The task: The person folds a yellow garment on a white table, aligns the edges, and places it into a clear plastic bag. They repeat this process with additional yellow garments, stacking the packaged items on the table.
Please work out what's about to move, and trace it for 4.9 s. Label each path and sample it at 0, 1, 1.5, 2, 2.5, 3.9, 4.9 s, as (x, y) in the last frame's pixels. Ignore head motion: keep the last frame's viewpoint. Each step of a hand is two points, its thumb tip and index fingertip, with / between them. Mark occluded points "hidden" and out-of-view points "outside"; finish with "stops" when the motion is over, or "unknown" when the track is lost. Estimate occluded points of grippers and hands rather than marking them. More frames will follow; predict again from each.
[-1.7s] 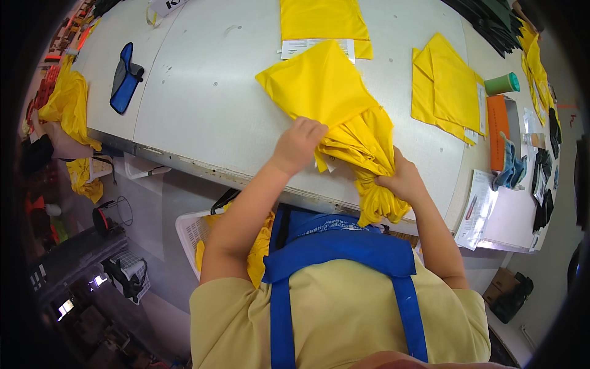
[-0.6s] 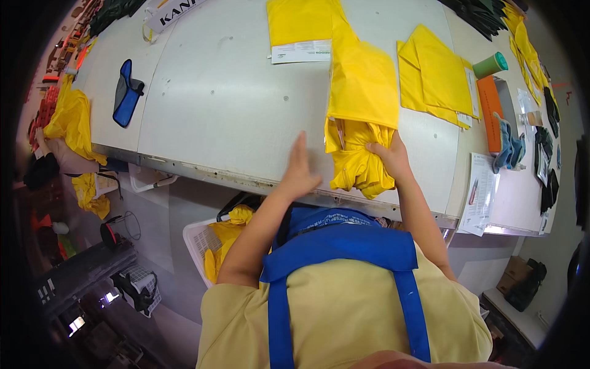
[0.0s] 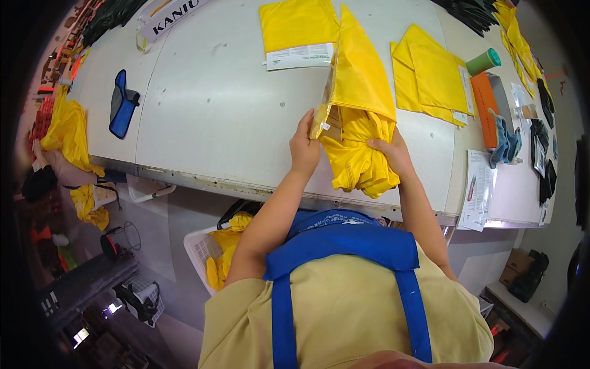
yellow garment: (362, 159) (376, 158) (381, 160) (362, 160) (361, 162) (347, 168) (335, 179)
yellow zip pouch with clear printed front: (360, 76) (374, 89) (375, 88) (359, 91) (349, 95) (334, 112) (325, 122)
left hand: (318, 128)/(313, 112) (328, 154)/(330, 149) (340, 168)/(343, 156) (323, 139)/(339, 131) (334, 156)/(328, 138) (330, 165)/(336, 159) (326, 173)/(316, 153)
right hand: (371, 140)/(376, 118) (385, 132)/(379, 119) (380, 130)/(379, 113) (360, 131)/(368, 115) (355, 143)/(368, 117) (354, 128)/(360, 110) (310, 146)/(309, 123)

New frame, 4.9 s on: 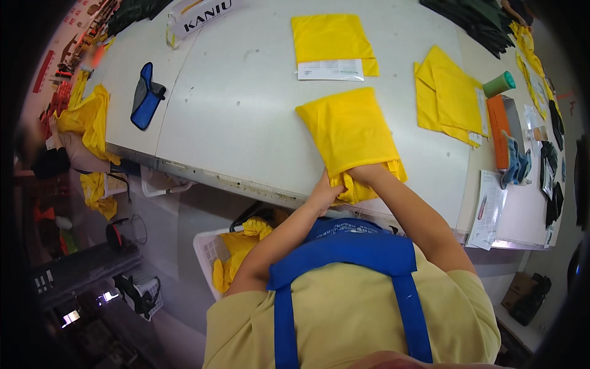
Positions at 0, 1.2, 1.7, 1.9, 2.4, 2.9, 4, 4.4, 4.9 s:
yellow garment: (358, 189) (320, 166) (341, 172) (348, 176) (361, 180) (358, 180) (362, 177) (352, 185) (350, 184)
yellow zip pouch with clear printed front: (352, 134) (354, 164) (372, 183) (376, 186) (380, 185) (381, 186) (390, 189) (381, 194) (377, 187)
left hand: (349, 183)/(340, 162) (312, 129)/(311, 126) (322, 158)/(325, 161) (332, 161)/(338, 166) (346, 167)/(355, 163) (358, 174)/(366, 173) (346, 171)/(348, 165) (343, 149)/(340, 147) (341, 155)/(340, 154)
right hand: (337, 155)/(337, 133) (337, 157)/(340, 137) (347, 142)/(356, 128) (355, 149)/(361, 134) (369, 151)/(362, 134) (370, 161)/(358, 140) (376, 151)/(371, 142) (360, 155)/(361, 148) (352, 146)/(359, 136)

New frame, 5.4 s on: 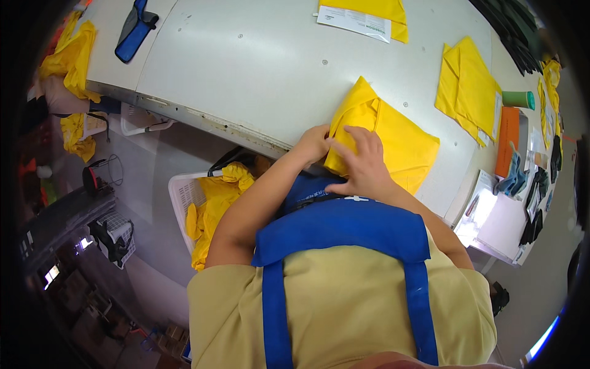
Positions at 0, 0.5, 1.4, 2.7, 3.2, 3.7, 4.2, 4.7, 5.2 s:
yellow garment: (356, 125) (360, 129) (356, 137) (339, 135) hidden hidden hidden hidden hidden
left hand: (334, 142)/(335, 139) (328, 145)/(327, 145) (331, 163)/(330, 158) (325, 143)/(318, 136) (340, 139)/(336, 138) (354, 135)/(351, 132) (358, 131)/(357, 126) (347, 167)/(341, 164) (337, 180)/(331, 179)
right hand: (347, 159)/(347, 132) (366, 144)/(363, 124) (359, 155)/(358, 127) (336, 165)/(336, 130) (344, 172)/(347, 132) (353, 156)/(366, 122) (348, 184)/(345, 178) (355, 160)/(356, 156) (362, 110)/(366, 106)

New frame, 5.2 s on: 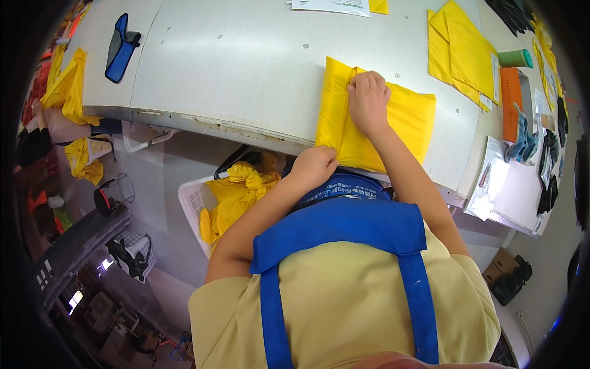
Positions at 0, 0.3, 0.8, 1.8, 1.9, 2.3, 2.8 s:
yellow zip pouch with clear printed front: (376, 120) (376, 119) (375, 126) (400, 264) (406, 265) (420, 243) hidden
left hand: (337, 162)/(330, 162) (342, 149)/(333, 144) (351, 114)/(336, 84) (378, 242)/(387, 233) (376, 232)/(382, 222) (356, 219)/(357, 209) (273, 210)/(265, 204)
right hand: (352, 87)/(355, 82) (362, 79)/(368, 68) (389, 107)/(403, 92) (404, 282)/(408, 280) (410, 288)/(411, 287) (423, 258)/(426, 262) (360, 218)/(361, 210)

